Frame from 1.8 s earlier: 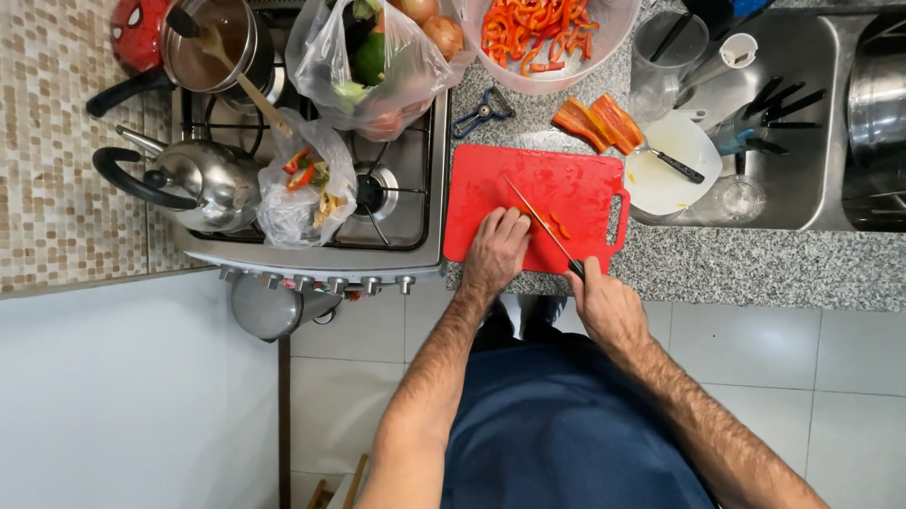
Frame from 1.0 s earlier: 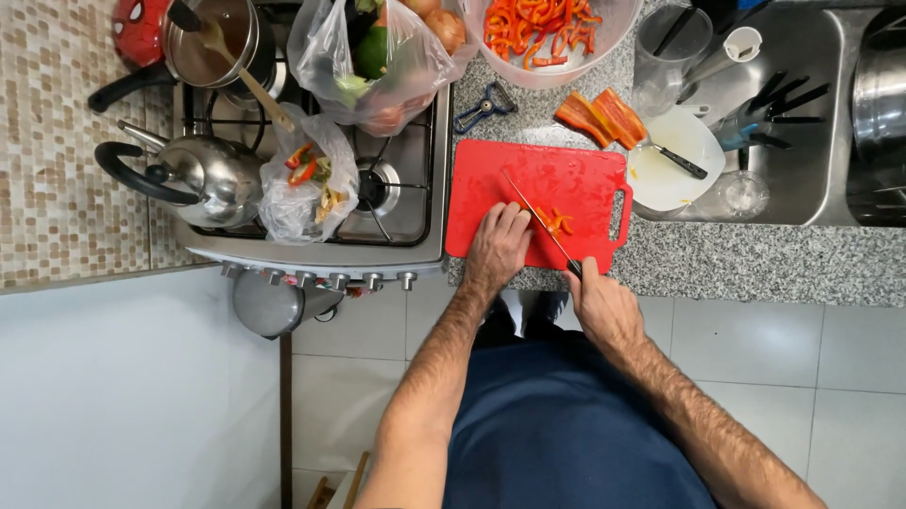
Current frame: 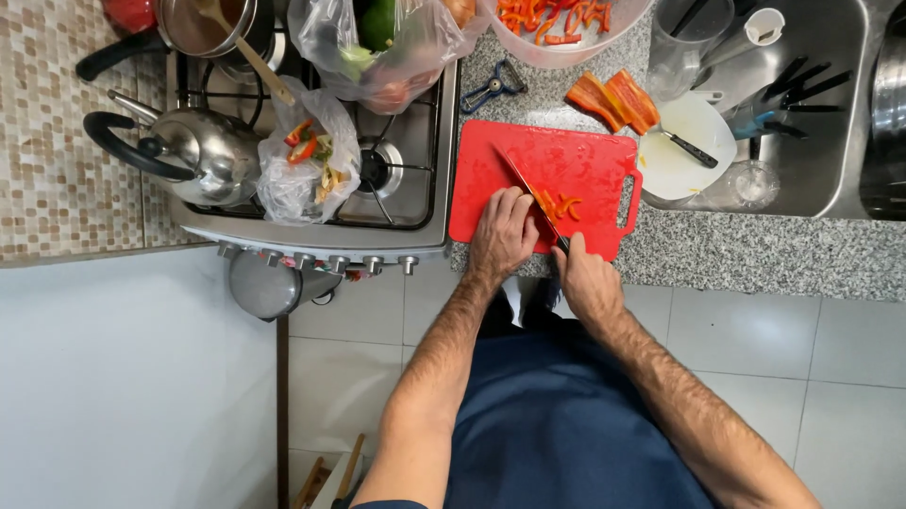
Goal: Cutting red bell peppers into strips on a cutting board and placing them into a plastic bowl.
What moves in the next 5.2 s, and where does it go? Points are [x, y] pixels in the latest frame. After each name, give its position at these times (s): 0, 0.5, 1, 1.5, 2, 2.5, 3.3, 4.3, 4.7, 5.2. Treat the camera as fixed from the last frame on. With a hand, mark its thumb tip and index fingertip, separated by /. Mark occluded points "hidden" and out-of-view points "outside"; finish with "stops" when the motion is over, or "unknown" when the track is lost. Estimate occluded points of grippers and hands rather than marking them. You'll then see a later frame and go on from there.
red bell pepper piece: [531, 211] [527, 204] [522, 213] [522, 214] [520, 211] [517, 217] [513, 209] [516, 218] stops

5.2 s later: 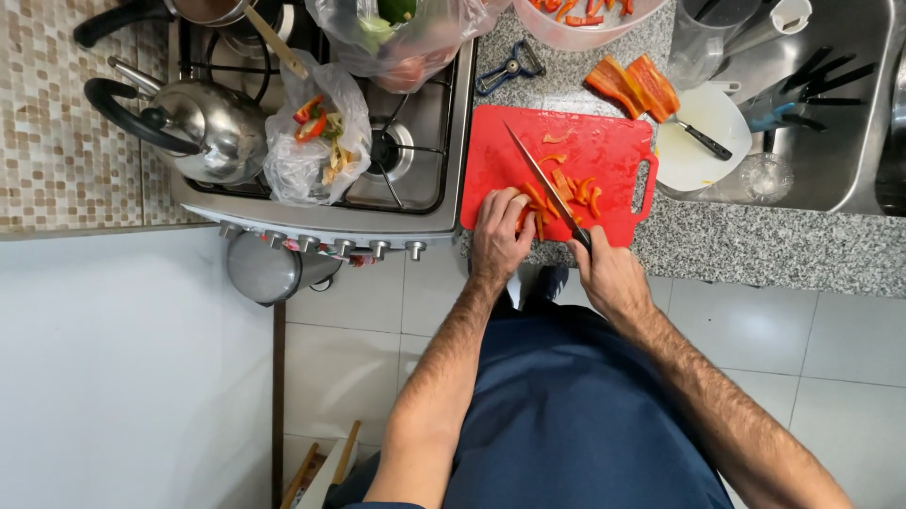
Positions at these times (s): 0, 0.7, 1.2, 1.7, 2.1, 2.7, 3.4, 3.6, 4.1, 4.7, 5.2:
large kitchen knife with black handle: [551, 189] [561, 224] [593, 200] [618, 59] [724, 153] [608, 297] [594, 260] [579, 255] [578, 255] [564, 245] [554, 237]
red bell pepper piece: [525, 213] [524, 214] [521, 206] [514, 233] [514, 233] [516, 219] [519, 215] [519, 211] [519, 209] stops
small bunch of red pepper strips: [549, 194] [558, 217] [602, 205] [644, 48] outside hidden hidden hidden hidden hidden hidden
left hand: [531, 211]/[528, 197] [532, 209]/[527, 197] [525, 212]/[524, 200] [612, 109]/[665, 52] [565, 15]/outside [510, 232]/[502, 204] [518, 230]/[512, 207] [520, 226]/[512, 206] [525, 219]/[512, 205] [507, 221]/[518, 218] [504, 227]/[520, 219]
right hand: [572, 243]/[589, 248] [596, 275]/[613, 276] [629, 257]/[653, 252] [654, 115]/[702, 107] [744, 208]/[785, 222] [627, 326]/[649, 329] [623, 306]/[635, 317] [609, 301]/[621, 308] [610, 303]/[624, 311] [594, 282]/[610, 285] [588, 278]/[605, 279]

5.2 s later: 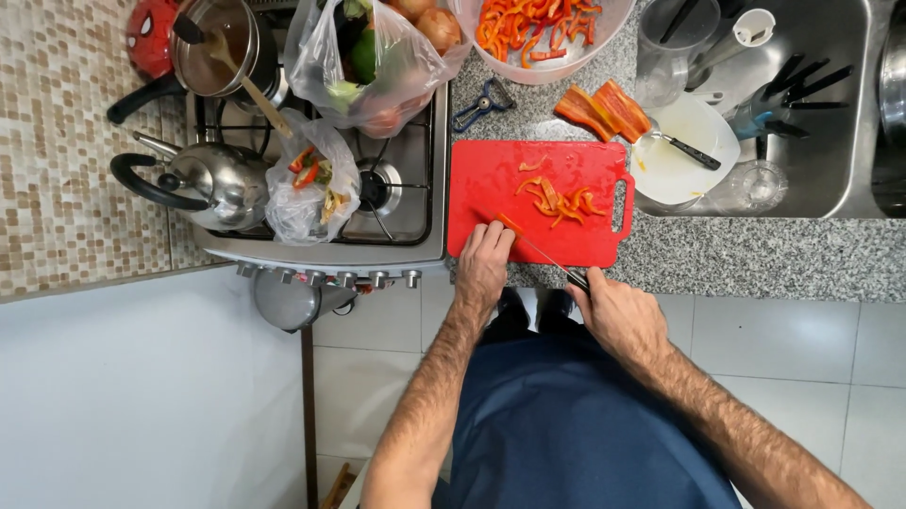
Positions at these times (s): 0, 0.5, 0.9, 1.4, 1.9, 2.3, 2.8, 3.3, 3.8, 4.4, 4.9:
large kitchen knife with black handle: [542, 254] [513, 229] [555, 251] [517, 232] [537, 247] [560, 245] [511, 233] [539, 247] [577, 245] [564, 259] [564, 217]
left hand: [497, 247]/[510, 239] [497, 246]/[510, 240] [496, 244]/[509, 241] [500, 237]/[509, 238] [514, 235]/[509, 239] [510, 237]/[506, 236] [502, 234]/[505, 234] [512, 233]/[506, 231] [507, 232]/[506, 231] [506, 235]/[504, 235] [506, 241]/[505, 241]
right hand: [577, 293]/[596, 293] [554, 272]/[571, 270] [584, 291]/[605, 295] [553, 270]/[570, 267] [575, 287]/[594, 285] [591, 286]/[610, 287] [547, 269]/[565, 267] [580, 283]/[598, 279] [619, 292]/[644, 294] [599, 295]/[623, 295] [615, 251]/[638, 246]

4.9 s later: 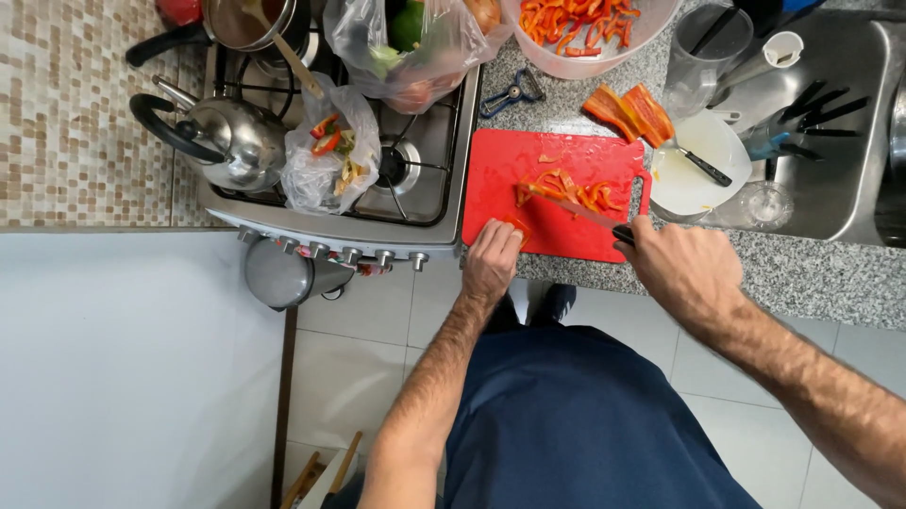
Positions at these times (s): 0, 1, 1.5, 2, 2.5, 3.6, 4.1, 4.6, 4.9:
large kitchen knife with black handle: [582, 212] [550, 252] [534, 242] [550, 253] [533, 242] [526, 238] [544, 251] [525, 242] [543, 239]
small bunch of red pepper strips: hidden hidden [496, 210] [507, 219] [503, 218] [503, 220] [516, 232] [507, 228] [528, 224]
right hand: [629, 249]/[652, 247] [584, 289]/[607, 294] [570, 279]/[588, 276] [585, 285]/[607, 287] [568, 277]/[586, 274] [564, 277]/[582, 272] [575, 286]/[595, 285] [562, 281]/[578, 277] [580, 278]/[597, 274]

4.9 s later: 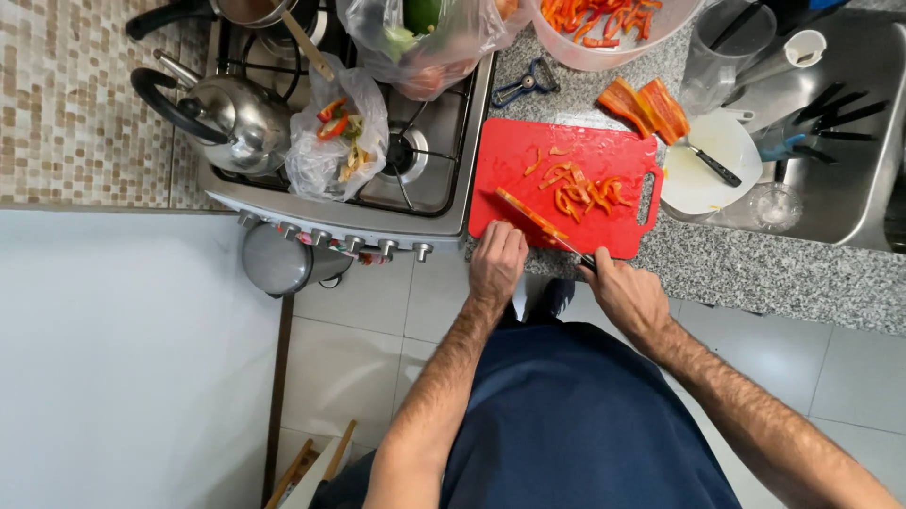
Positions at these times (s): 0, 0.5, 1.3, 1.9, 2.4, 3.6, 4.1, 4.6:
large kitchen knife with black handle: [551, 233] [644, 123] [723, 118] [536, 213] [566, 197] [558, 248] [557, 253] [557, 243]
red bell pepper piece: hidden hidden [508, 247] [518, 238] [517, 235] [520, 206] stops
small bunch of red pepper strips: [535, 218] [623, 100] [552, 9] hidden hidden hidden hidden hidden
left hand: [520, 233]/[517, 237] [517, 229]/[516, 230] [552, 54]/outside [506, 241]/[516, 232] [520, 217]/[518, 217] stops
right hand: [587, 274]/[604, 270] [678, 169]/[726, 180] [770, 179]/[829, 187] [563, 270]/[569, 248] [591, 249]/[602, 227] [579, 293]/[594, 296] [574, 297]/[591, 300] [584, 286]/[602, 290]

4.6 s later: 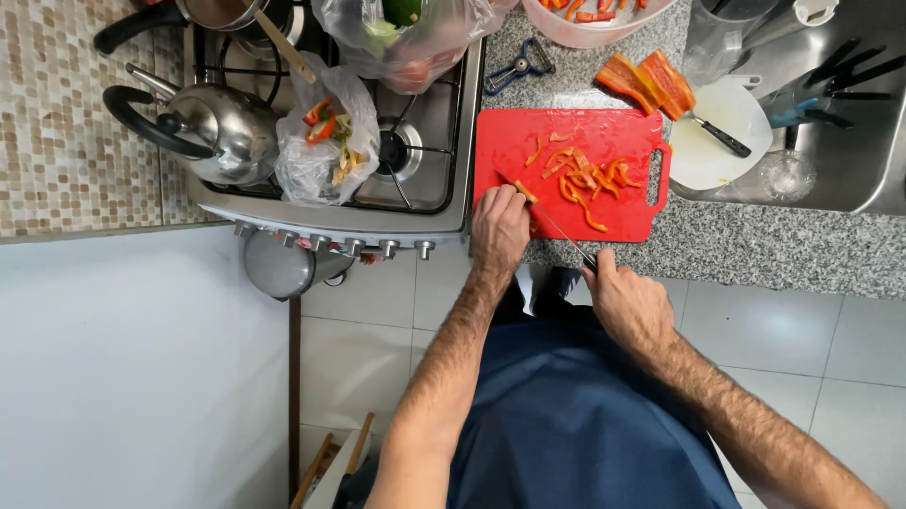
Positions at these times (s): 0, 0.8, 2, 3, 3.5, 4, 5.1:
large kitchen knife with black handle: [558, 229] [572, 236] [591, 258] [576, 243] [559, 238] [550, 227] [662, 241]
left hand: [520, 202]/[522, 201] [525, 199]/[521, 199] [526, 197]/[522, 201] [525, 215]/[520, 212] [521, 214]/[520, 210] [523, 213]/[521, 215] [512, 193]/[502, 171]
right hand: [588, 273]/[607, 275] [607, 292]/[628, 297] [632, 311]/[653, 318] [609, 283]/[628, 283] [598, 279]/[618, 278] [584, 266]/[604, 264] [686, 303]/[702, 308]

